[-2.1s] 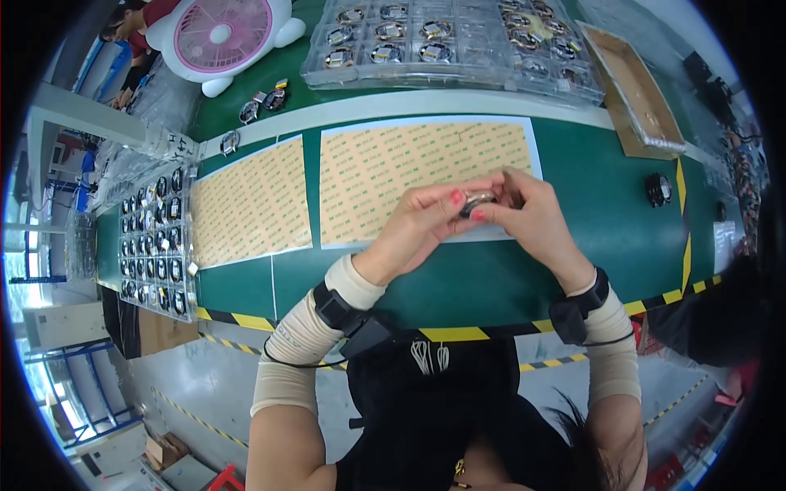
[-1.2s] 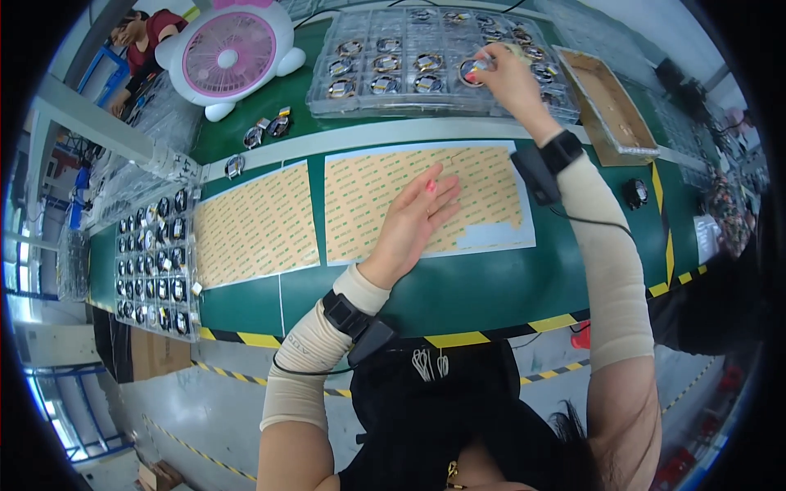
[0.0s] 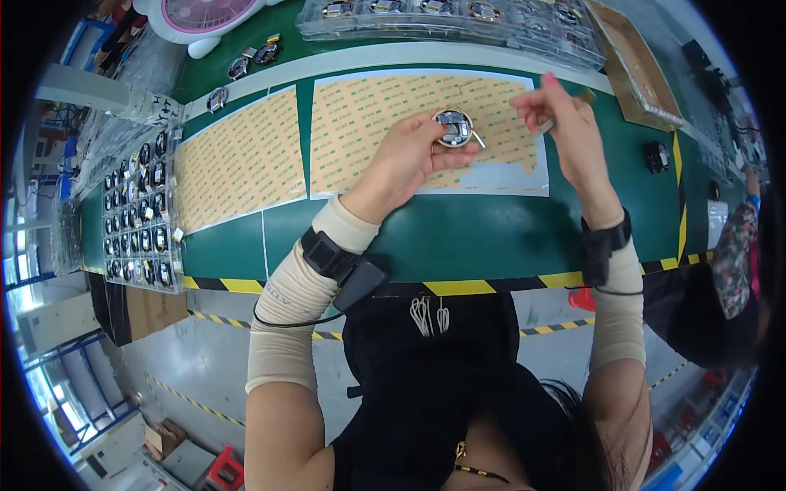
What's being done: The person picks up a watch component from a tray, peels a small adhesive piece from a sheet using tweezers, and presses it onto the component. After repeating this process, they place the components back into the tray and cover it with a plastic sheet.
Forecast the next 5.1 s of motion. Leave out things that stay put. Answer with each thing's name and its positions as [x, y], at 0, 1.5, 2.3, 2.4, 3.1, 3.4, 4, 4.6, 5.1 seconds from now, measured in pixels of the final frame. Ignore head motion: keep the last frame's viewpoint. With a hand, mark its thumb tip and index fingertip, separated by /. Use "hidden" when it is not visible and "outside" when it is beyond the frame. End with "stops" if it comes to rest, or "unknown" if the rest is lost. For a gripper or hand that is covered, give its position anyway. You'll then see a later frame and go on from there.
metal tweezers with yellow end: [565, 110] [525, 137] [517, 145] [517, 144] [535, 117] [685, 123] [610, 132] [494, 157] [508, 173]
small tan adhesive square: hidden hidden [446, 124] [447, 125] [468, 122] hidden hidden hidden hidden
left hand: [445, 128]/[462, 124] [447, 135]/[459, 125] [423, 100]/[462, 100] [423, 100]/[462, 100] [435, 106]/[469, 110] [436, 110]/[465, 112] [451, 130]/[461, 118] [452, 128]/[455, 116] [442, 122]/[448, 112]
right hand: [528, 89]/[516, 107] [503, 134]/[497, 121] [497, 144]/[492, 127] [497, 143]/[491, 127] [551, 99]/[532, 93] [660, 89]/[657, 83] [489, 144]/[474, 119] [503, 142]/[483, 124] [487, 151]/[485, 140]

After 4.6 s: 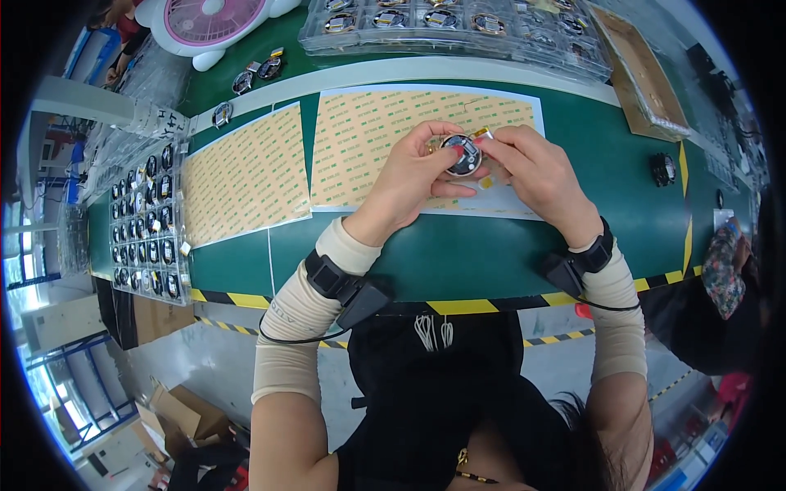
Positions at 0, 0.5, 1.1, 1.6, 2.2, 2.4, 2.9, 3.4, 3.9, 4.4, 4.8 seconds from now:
round watch case with battery: [461, 155] [453, 152] [457, 147] [466, 157] [479, 159] [482, 160] [460, 141] [468, 150] [468, 156] [440, 44] outside
metal tweezers with yellow end: [497, 176] [511, 191] [497, 190] [524, 146] [518, 146] [521, 145] [522, 150] [524, 155] [526, 155] [524, 142] [512, 149]
left hand: [455, 146]/[458, 133] [446, 140]/[451, 129] [452, 147]/[451, 129] [465, 157]/[472, 133] [463, 147]/[489, 138] [464, 147]/[491, 138] [461, 143]/[475, 124] [474, 161]/[480, 143] [471, 169]/[475, 164] [447, 51]/[452, 56] outside
right hand: [506, 159]/[486, 142] [491, 169]/[487, 159] [479, 165]/[477, 157] [484, 156]/[475, 135] [485, 163]/[483, 146] [482, 164]/[484, 147] [514, 132]/[509, 128] [520, 145]/[500, 139] [516, 143]/[498, 134] [514, 131]/[500, 131] [494, 141]/[482, 143]

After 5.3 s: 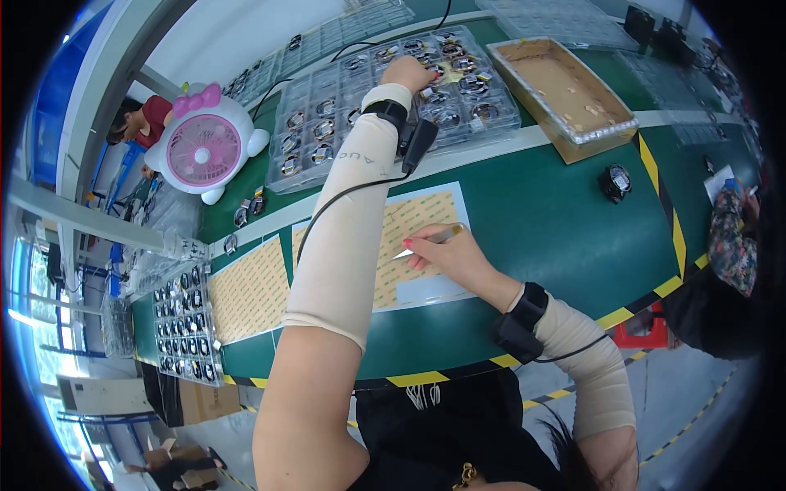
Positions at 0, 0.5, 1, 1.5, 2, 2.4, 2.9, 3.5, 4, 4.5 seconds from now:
round watch case with battery: hidden [390, 108] [381, 254] stops
metal tweezers with yellow end: [430, 242] [446, 217] [437, 265] [437, 277] [441, 236] [431, 246] [429, 277] [432, 251] [431, 263] [432, 271]
tan 3M adhesive sheet: [384, 254] [384, 254] [384, 254] [379, 261] [356, 270] stops
small tan adhesive square: hidden hidden hidden hidden [416, 253] [405, 256] [391, 260] [393, 263] [391, 256] [426, 244]
left hand: [435, 75]/[416, 77] [385, 109]/[395, 105] [381, 251]/[387, 240] [379, 249]/[395, 237] [369, 244]/[391, 241] [385, 256]/[396, 243] [369, 250]/[397, 242] stops
right hand: [409, 243]/[405, 247] [427, 213]/[424, 220] [423, 265]/[422, 272] [426, 282]/[419, 282] [439, 229]/[428, 233] [420, 243]/[415, 239] [414, 279]/[406, 270] [426, 247]/[417, 245] [418, 262]/[410, 253] [445, 223]/[432, 203]

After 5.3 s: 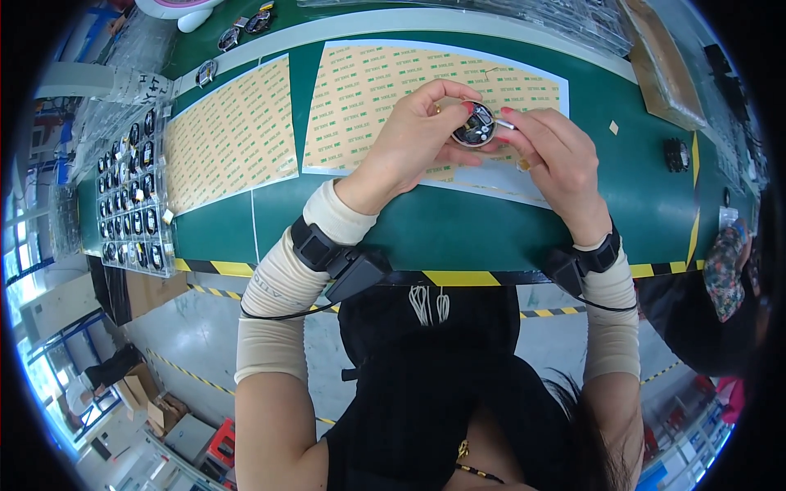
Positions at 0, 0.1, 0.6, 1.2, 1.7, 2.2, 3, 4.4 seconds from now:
round watch case with battery: [472, 124] [469, 120] [463, 110] [466, 111] [467, 107] [473, 108] [462, 113] [495, 127]
metal tweezers with yellow end: [533, 161] [529, 174] [528, 165] [521, 162] [526, 165] [518, 159] [528, 166] [532, 120]
left hand: [468, 106]/[478, 104] [461, 103]/[470, 100] [454, 95]/[462, 89] [463, 108]/[464, 88] [457, 105]/[472, 83] [461, 107]/[476, 85] [459, 102]/[465, 87] [481, 112]/[509, 105]
right hand: [510, 136]/[505, 109] [509, 141]/[502, 115] [501, 133]/[494, 117] [489, 134]/[485, 118] [502, 136]/[486, 120] [498, 133]/[487, 117] [502, 136]/[488, 120] [496, 131]/[507, 127]

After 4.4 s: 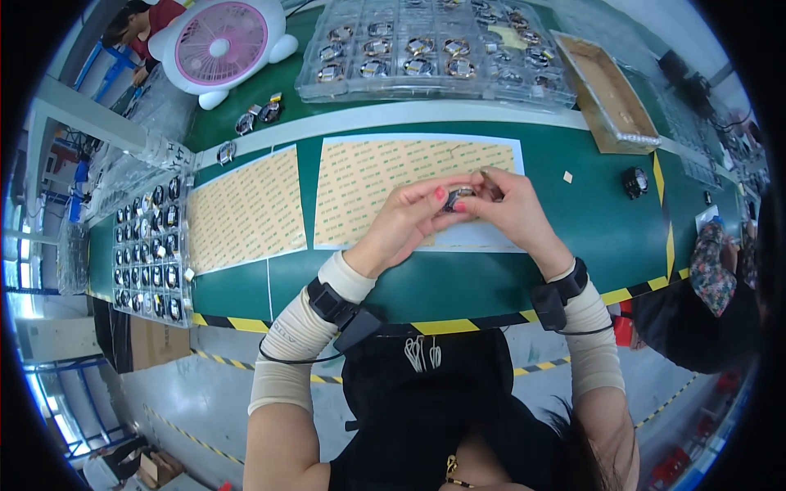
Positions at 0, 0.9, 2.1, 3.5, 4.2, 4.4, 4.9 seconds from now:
round watch case with battery: [459, 198] [407, 115] [429, 2] hidden hidden hidden hidden
metal tweezers with yellow end: [490, 187] hidden hidden [506, 227] [495, 170] stops
left hand: [445, 188]/[469, 178] [384, 158]/[388, 136] [402, 171]/[411, 156] [430, 180]/[434, 165] [416, 171]/[436, 159] [421, 177]/[433, 160] [410, 160]/[432, 155]
right hand: [461, 200]/[471, 196] [407, 110]/[408, 100] outside [498, 221]/[490, 219] [497, 158]/[487, 158] [475, 173]/[469, 169] [478, 173]/[472, 163]

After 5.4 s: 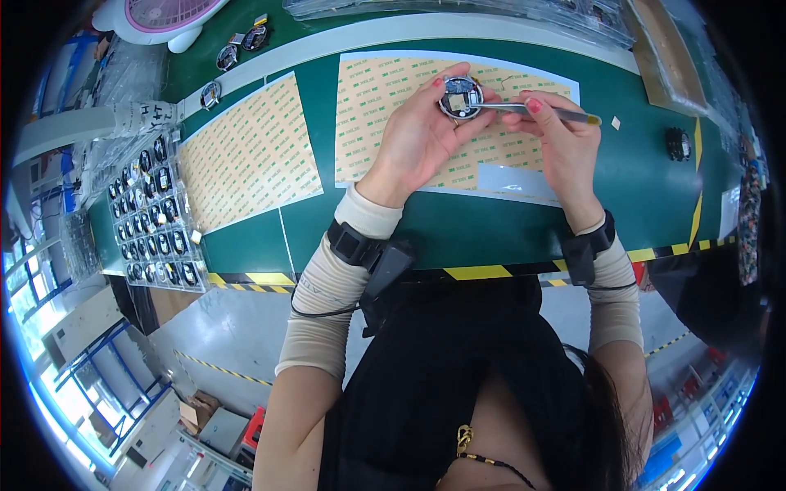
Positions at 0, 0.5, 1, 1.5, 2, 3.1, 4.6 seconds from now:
round watch case with battery: [461, 98] [466, 102] [467, 103] [465, 96] [470, 103] [474, 120] [474, 103]
metal tweezers with yellow end: [536, 110] [532, 107] [526, 107] [538, 108] [530, 109] [492, 168] hidden
left hand: [439, 82]/[468, 71] [446, 84]/[476, 75] [447, 83]/[478, 74] [442, 82]/[470, 62] [447, 81]/[479, 72] [464, 97]/[487, 90] [458, 90]/[483, 74]
right hand: [531, 107]/[518, 96] [539, 98]/[522, 90] [539, 97]/[520, 90] [542, 98]/[524, 91] [543, 95]/[522, 90] [502, 141]/[489, 126] [585, 126]/[586, 109]

